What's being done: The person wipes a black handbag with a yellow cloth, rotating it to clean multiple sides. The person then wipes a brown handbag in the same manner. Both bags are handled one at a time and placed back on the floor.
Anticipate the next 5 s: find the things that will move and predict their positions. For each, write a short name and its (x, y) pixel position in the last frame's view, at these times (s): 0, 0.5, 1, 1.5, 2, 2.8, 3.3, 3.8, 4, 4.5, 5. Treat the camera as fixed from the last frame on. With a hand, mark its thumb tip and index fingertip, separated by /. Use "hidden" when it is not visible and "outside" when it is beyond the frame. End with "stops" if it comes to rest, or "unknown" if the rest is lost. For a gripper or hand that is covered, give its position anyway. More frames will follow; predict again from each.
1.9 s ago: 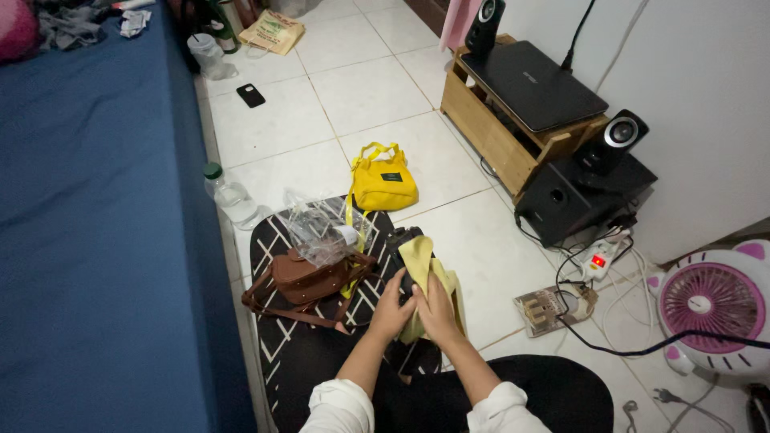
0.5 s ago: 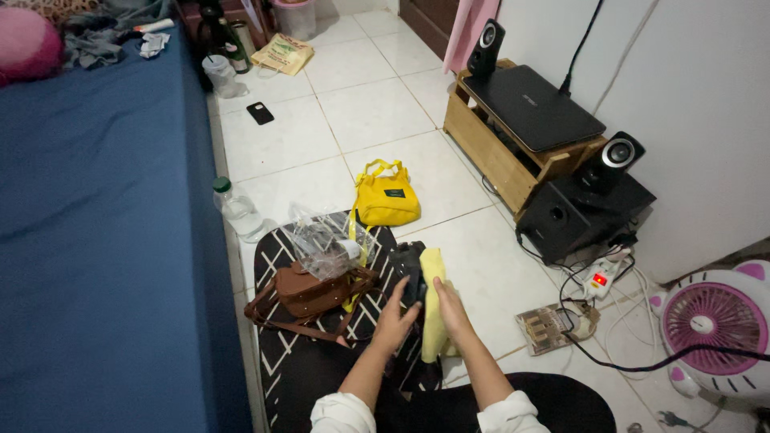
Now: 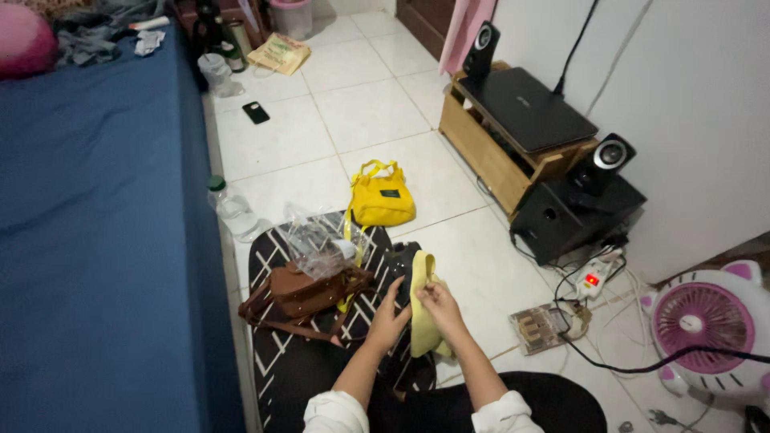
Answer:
black handbag: (403, 274) (406, 272) (404, 269) (409, 273) (417, 277) (415, 273) (418, 269) (418, 274) (419, 274) (425, 276) (426, 278)
yellow cloth: (423, 307) (423, 297) (425, 294) (429, 304) (434, 313) (429, 303) (434, 303) (436, 311) (436, 312) (442, 312) (438, 322)
left hand: (414, 306)/(403, 276) (414, 301)/(402, 273) (413, 300)/(401, 273) (417, 304)/(405, 275) (421, 312)/(416, 283) (416, 303)/(411, 275) (417, 305)/(412, 278) (419, 310)/(416, 283) (420, 311)/(417, 284) (419, 312)/(418, 284) (422, 318)/(421, 295)
right hand: (421, 292)/(419, 290) (422, 293)/(423, 287) (421, 292)/(428, 288) (428, 294)/(424, 290) (432, 293)/(429, 286) (432, 288)/(427, 278) (434, 287)/(432, 280) (434, 287)/(442, 298) (434, 282)/(441, 293) (448, 306)/(445, 288) (443, 291)/(443, 297)

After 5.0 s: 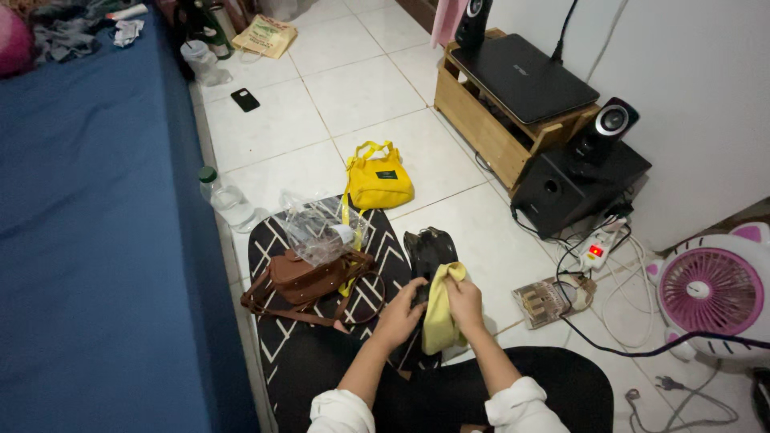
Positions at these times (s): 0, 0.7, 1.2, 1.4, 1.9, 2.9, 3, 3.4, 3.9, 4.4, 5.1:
black handbag: (427, 265) (423, 271) (431, 284) (436, 283) (433, 292) (433, 292) (434, 294) (440, 293) (440, 307) (439, 297) (438, 300)
yellow cloth: (442, 308) (446, 307) (451, 323) (459, 318) (453, 329) (442, 279) (437, 277) (479, 283) (445, 273) (466, 305) (444, 277)
left hand: (425, 306)/(423, 283) (433, 325)/(422, 307) (414, 255)/(406, 242) (419, 256)/(413, 244) (422, 265)/(420, 250) (421, 267)/(422, 255) (421, 266)/(422, 254) (418, 270)/(417, 257) (419, 273)/(421, 262) (412, 272)/(413, 259) (410, 273)/(413, 261)
right hand: (446, 277)/(446, 282) (441, 261)/(444, 276) (435, 299)/(441, 303) (465, 286)/(467, 287) (437, 271)/(437, 275) (435, 275)/(433, 270) (437, 276)/(436, 273) (503, 247)/(494, 241) (431, 282)/(437, 258) (464, 264)/(473, 275) (433, 278)/(434, 279)

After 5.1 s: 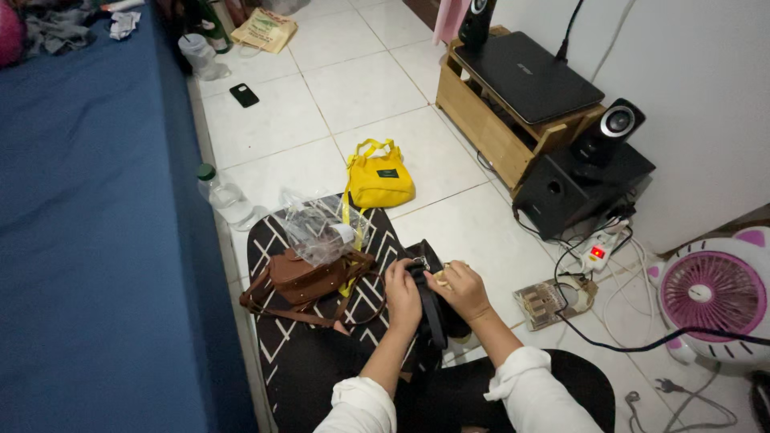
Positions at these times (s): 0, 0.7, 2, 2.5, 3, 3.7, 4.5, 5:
black handbag: (436, 301) (438, 306) (440, 306) (444, 312) (445, 319) (441, 298) (433, 295) (437, 290)
yellow cloth: (442, 278) (440, 278) (433, 248) (439, 268) (420, 256) (477, 266) (474, 275) (471, 279)
left hand: (407, 274)/(410, 261) (412, 280)/(418, 268) (423, 279)/(410, 268) (427, 277)/(411, 265) (427, 282)/(407, 265) (425, 281)/(404, 261) (415, 269)/(403, 252) (418, 265)/(412, 253)
right hand: (431, 278)/(432, 280) (431, 281)/(439, 275) (438, 263)/(428, 250) (427, 266)/(437, 270) (431, 256)/(432, 248) (495, 234)/(492, 228) (502, 248)/(494, 241) (491, 256)/(481, 247)

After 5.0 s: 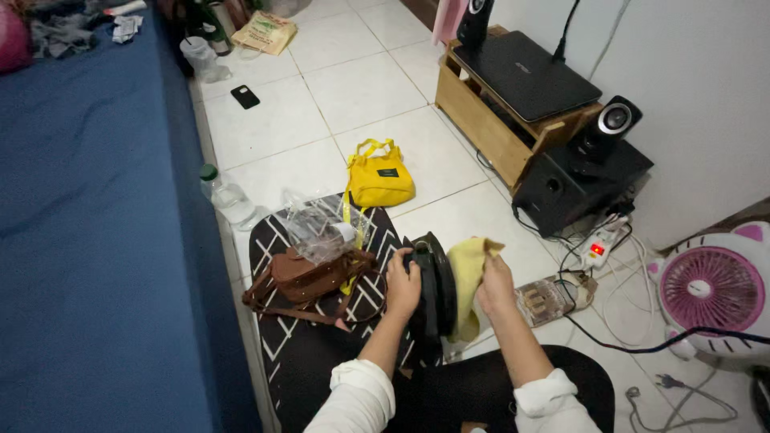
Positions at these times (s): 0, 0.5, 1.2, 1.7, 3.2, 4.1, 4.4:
black handbag: (433, 289) (424, 293) (421, 284) (422, 294) (404, 267) (404, 251) (408, 260)
yellow cloth: (467, 277) (439, 275) (452, 307) (431, 256) (437, 276) (450, 287) (429, 282)
left hand: (413, 264)/(408, 252) (406, 262)/(403, 254) (396, 250)/(394, 243) (401, 258)/(397, 250) (418, 267)/(420, 264) (407, 276)/(404, 264) (411, 286)/(412, 277)
right hand: (487, 254)/(476, 245) (441, 289)/(433, 280) (460, 327)/(452, 313) (434, 274)/(426, 263) (428, 278)/(437, 275) (453, 277)/(452, 270) (421, 305)/(413, 290)

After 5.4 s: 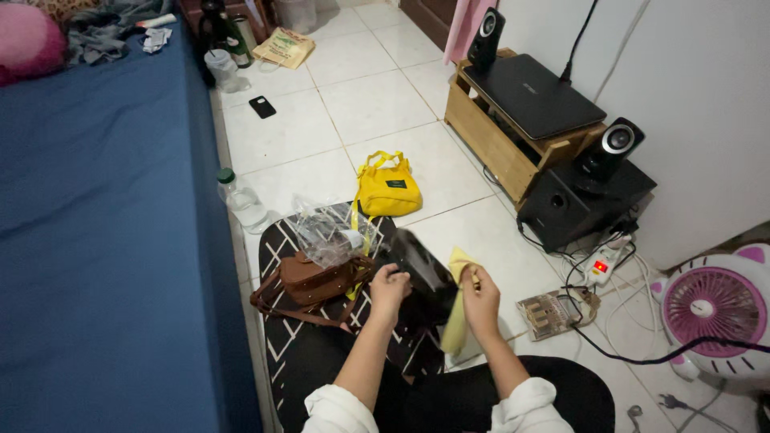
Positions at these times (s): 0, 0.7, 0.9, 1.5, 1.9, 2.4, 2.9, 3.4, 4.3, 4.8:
black handbag: (419, 279) (415, 320) (417, 315) (416, 306) (412, 310) (426, 292) (437, 295) (434, 296) (440, 286) (424, 287)
yellow cloth: (458, 298) (441, 292) (449, 295) (448, 292) (440, 293) (476, 302) (487, 280) (492, 292) (494, 272) (462, 289)
left hand: (405, 274)/(401, 267) (397, 285)/(396, 290) (399, 282)/(396, 286) (390, 276)/(389, 278) (415, 291)/(409, 292) (388, 278)/(399, 276) (390, 279)/(407, 273) (397, 284)/(414, 279) (398, 282)/(408, 272) (384, 277)/(394, 270)
right hand: (466, 269)/(463, 270) (430, 309)/(421, 295) (450, 318)/(441, 300) (448, 297)/(445, 281) (432, 308)/(429, 292) (489, 303)/(488, 285) (485, 283)/(492, 271) (447, 295)/(447, 281) (502, 263)/(499, 256) (465, 276)/(465, 276)

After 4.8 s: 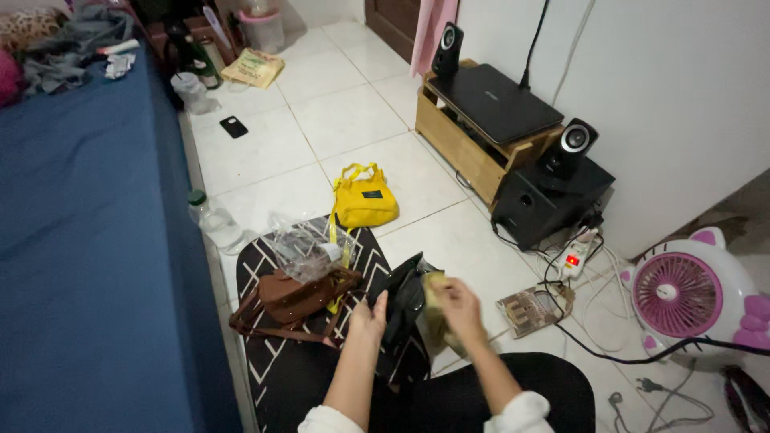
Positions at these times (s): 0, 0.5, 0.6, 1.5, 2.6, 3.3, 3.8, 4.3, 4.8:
black handbag: (403, 303) (404, 307) (401, 304) (411, 321) (397, 315) (410, 298) (419, 298) (417, 327) (382, 331)
yellow cloth: (437, 301) (457, 317) (460, 320) (429, 314) (453, 322) (449, 314) (457, 300) (442, 279) (472, 296)
left hand: (363, 297)/(372, 289) (401, 312)/(397, 304) (405, 313)/(408, 306) (405, 318)/(406, 317) (378, 297)/(379, 293) (391, 301)/(391, 288) (351, 288)/(348, 276) (396, 312)/(384, 294) (366, 314)/(357, 303)
right hand: (438, 288)/(439, 287) (414, 297)/(418, 296) (407, 305)/(409, 302) (419, 302)/(422, 298) (481, 283)/(464, 283) (423, 315)/(444, 306) (444, 304)/(460, 290) (439, 298)/(445, 284) (494, 266)/(485, 263)

